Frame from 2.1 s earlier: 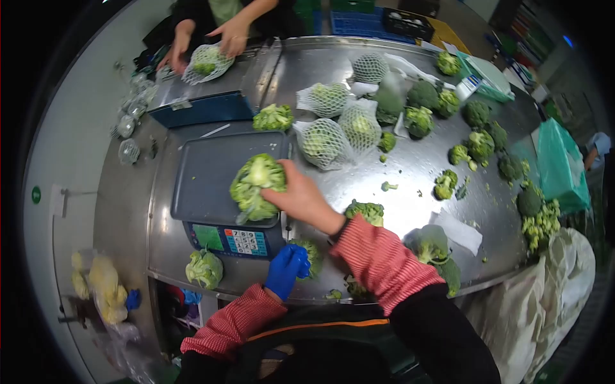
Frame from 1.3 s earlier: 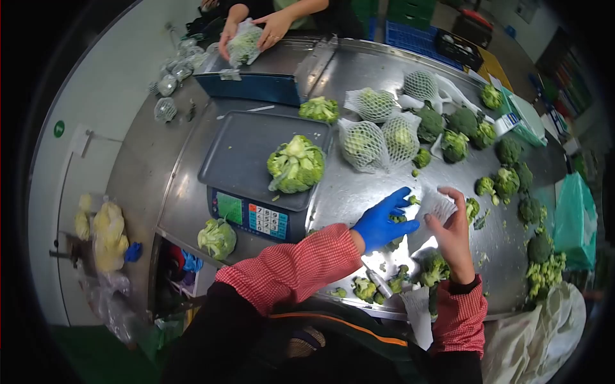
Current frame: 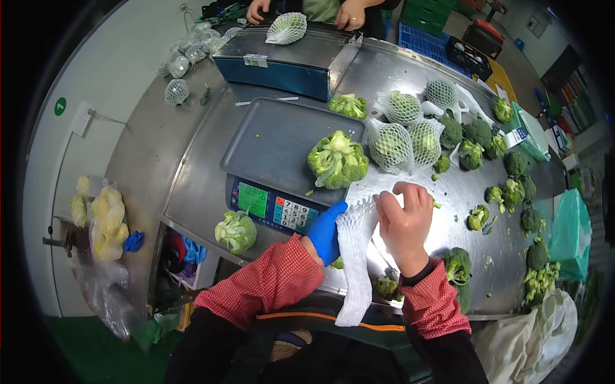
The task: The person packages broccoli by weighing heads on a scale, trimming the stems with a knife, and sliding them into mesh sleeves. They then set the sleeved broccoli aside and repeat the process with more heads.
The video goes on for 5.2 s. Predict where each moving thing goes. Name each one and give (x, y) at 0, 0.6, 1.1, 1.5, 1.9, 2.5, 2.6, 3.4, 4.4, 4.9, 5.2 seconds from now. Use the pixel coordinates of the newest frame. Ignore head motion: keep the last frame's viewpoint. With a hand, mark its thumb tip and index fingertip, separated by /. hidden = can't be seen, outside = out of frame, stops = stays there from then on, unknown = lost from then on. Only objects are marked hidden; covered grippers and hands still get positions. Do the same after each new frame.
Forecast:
broccoli head: (337, 160) (337, 160) (336, 174) (350, 264) (385, 201) (373, 105) (389, 107) (384, 109) stops
white mesh sleeve: (356, 254) (366, 242) (342, 164) (340, 250) (387, 201) (374, 104) (389, 107) (383, 107) stops
dark green broccoli head: (455, 264) (455, 264) (455, 264) (455, 264) (455, 264) (450, 264) (468, 198) stops
broccoli head: (462, 296) (462, 296) (462, 296) (462, 296) (462, 296) (462, 296) (462, 296) (408, 211) (320, 151) stops
white mesh sleeve: hidden hidden hidden hidden hidden (459, 155) (459, 155) (459, 155) (459, 155) (473, 143) (449, 206)
left hand: (344, 202)/(363, 205) (341, 221)/(356, 220) (318, 128)/(336, 145) (313, 202)/(334, 207) (385, 215)/(372, 161) (380, 100)/(359, 87) (397, 107)/(380, 89) (406, 202)/(412, 195) (365, 244)/(370, 241) (388, 242)/(389, 234) (436, 219)/(429, 196)
right hand: (380, 203)/(386, 204) (390, 216)/(380, 208) (388, 162)/(367, 170) (380, 227)/(357, 230) (415, 204)/(388, 201) (472, 272)/(481, 266) (471, 291)/(486, 277) (458, 245)/(442, 237) (457, 187)/(460, 186) (460, 159)/(459, 158) (457, 199)/(460, 193)

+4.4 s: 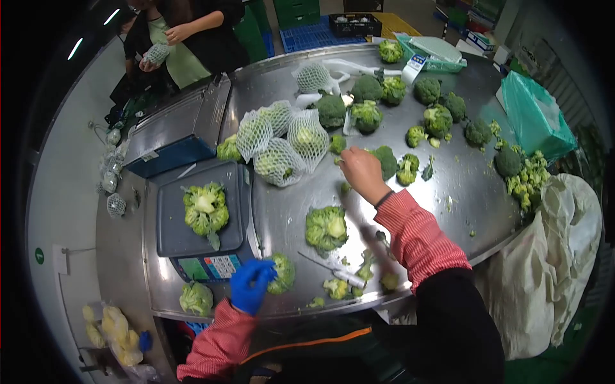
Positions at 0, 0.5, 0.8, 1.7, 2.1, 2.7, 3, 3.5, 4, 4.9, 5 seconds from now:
broccoli head: (206, 208) (206, 208) (206, 208) (206, 208) (206, 208) (245, 272) (282, 304) (306, 239) (285, 110) (240, 87) (240, 87)
white mesh sleeve: (349, 123) (347, 107) (321, 194) (281, 288) (253, 227) (256, 260) (288, 292) (305, 238) (290, 123) (238, 87) (238, 87)
broccoli head: (437, 120) (437, 120) (437, 120) (437, 120) (437, 120) (437, 120) (437, 120) (437, 120) (437, 120) (378, 118) (321, 131)
left hand: (262, 269)/(266, 264) (290, 254)/(290, 247) (319, 211)/(305, 192) (229, 238)/(240, 233) (208, 246)/(211, 237) (193, 242)/(211, 236) (234, 276)/(244, 267) (273, 259)/(268, 220) (282, 115)/(288, 109) (321, 131)/(309, 115) (307, 134)/(296, 120)
right hand: (345, 161)/(348, 158) (342, 130)/(342, 130) (324, 181)/(324, 173) (244, 258)/(249, 258) (243, 207)/(241, 203) (246, 216)/(237, 230) (287, 277)/(279, 286) (320, 231)/(303, 235) (328, 131)/(326, 130) (388, 127)/(400, 108) (342, 139)/(347, 106)

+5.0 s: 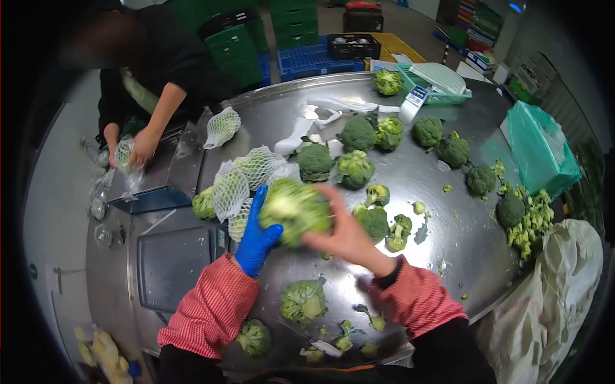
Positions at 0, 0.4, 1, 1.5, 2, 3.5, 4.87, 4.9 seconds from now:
broccoli head: (293, 211) (177, 263) (181, 265) (181, 265) (181, 265) (260, 351) (258, 167) (257, 168)
white mesh sleeve: (293, 137) (302, 126) (263, 210) (271, 337) (253, 358) (267, 348) (254, 163) (255, 166)
left hand: (273, 223)/(264, 195) (167, 266)/(161, 252) (232, 270)/(211, 237) (247, 299)/(260, 299) (206, 323)/(211, 326) (223, 326)/(237, 323) (245, 189)/(233, 174) (244, 193)/(231, 176)
right hand: (313, 234)/(324, 185) (277, 146)/(271, 135) (243, 214)/(248, 202) (257, 303)/(261, 300) (224, 367)/(227, 362) (271, 343)/(256, 344) (353, 134)/(363, 133) (352, 136)/(362, 135)

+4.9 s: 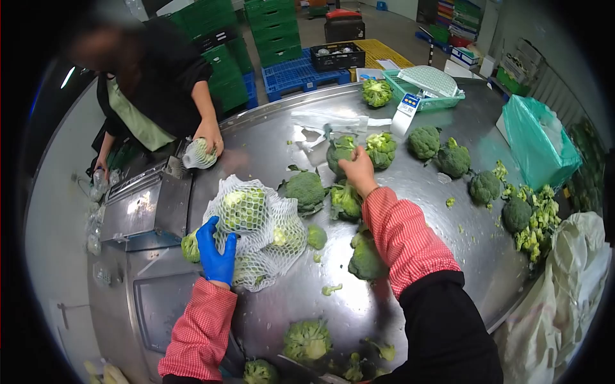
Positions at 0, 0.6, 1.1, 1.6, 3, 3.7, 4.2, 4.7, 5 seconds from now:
broccoli head with leaf: (342, 154) (192, 309) (177, 331) stops
left hand: (231, 238)/(215, 221) outside/(310, 378) outside outside (377, 383)/(378, 382) outside (371, 368)/(364, 345) (323, 371)/(341, 367) (272, 371)/(280, 368)
right hand: (343, 161)/(354, 157) (210, 349)/(206, 342) outside/(270, 378) unknown

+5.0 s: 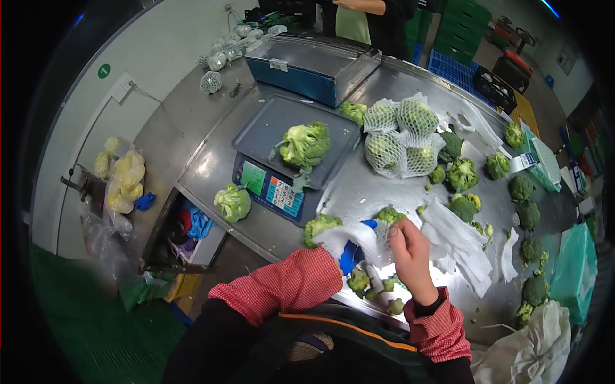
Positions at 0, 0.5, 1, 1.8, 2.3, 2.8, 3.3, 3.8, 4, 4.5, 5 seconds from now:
broccoli head with leaf: (305, 145) (305, 145) (306, 154) (290, 237) (337, 183) (380, 107) (378, 104) (373, 107) stops
white mesh sleeve: (354, 241) (311, 213) (320, 154) (295, 242) (345, 184) (382, 107) (379, 102) (373, 104) stops
broccoli head with long stem: (528, 214) (528, 214) (528, 214) (528, 214) (528, 214) (528, 214) (530, 215) (518, 212) (474, 204) (337, 138) (311, 155)
white mesh sleeve: (509, 255) (509, 255) (509, 255) (509, 255) (509, 255) (509, 255) (509, 255) (509, 255) (509, 255) (501, 243) (392, 227)
left hand: (367, 222)/(375, 224) (296, 215)/(311, 215) (292, 129)/(303, 142) (283, 193)/(302, 199) (325, 185)/(330, 166) (387, 99)/(377, 93) (391, 116)/(385, 93) (443, 208)/(445, 198) (476, 200)/(473, 204) (337, 138)/(328, 127) (344, 223)/(340, 207)
right hand: (389, 230)/(390, 236) (327, 182)/(323, 173) (335, 138)/(342, 146) (329, 225)/(311, 226) (372, 185)/(351, 183) (438, 205)/(432, 208) (528, 216)/(545, 219) (519, 215)/(532, 216) (490, 223)/(510, 209) (501, 247)/(505, 242) (400, 225)/(413, 208)

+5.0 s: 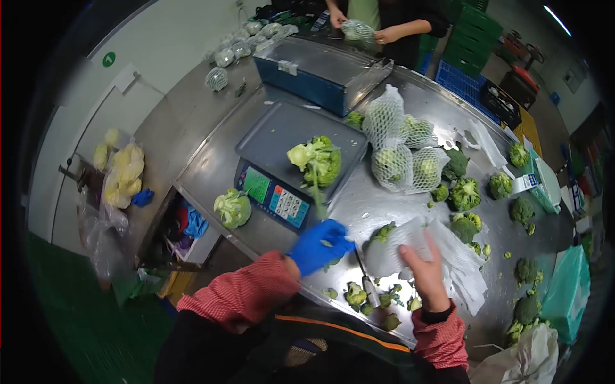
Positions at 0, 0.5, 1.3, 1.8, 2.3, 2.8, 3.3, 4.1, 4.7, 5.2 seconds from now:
white mesh sleeve: (396, 250) (335, 264) (324, 289) (392, 297) (394, 290) (421, 283) (374, 280) (334, 266) (278, 253) (290, 253)
small broccoli floret: (474, 221) (474, 221) (474, 221) (474, 221) (479, 222) (475, 253) (423, 244) (365, 196) (332, 162) (342, 162)
left hand: (349, 243)/(345, 226) (358, 230)/(355, 233) (354, 240)/(370, 254) (404, 268)/(409, 275) (404, 261)/(406, 270) (426, 259)/(431, 251) (385, 246)/(391, 239) (326, 232)/(334, 224) (281, 216)/(293, 213) (295, 220)/(301, 214)
right hand: (404, 248)/(417, 231) (365, 227)/(371, 218) (369, 247)/(366, 249) (432, 274)/(437, 272) (485, 231)/(489, 222) (487, 261)/(479, 258) (439, 254)/(427, 252) (370, 198)/(374, 174) (323, 165)/(333, 143) (332, 152)/(347, 141)

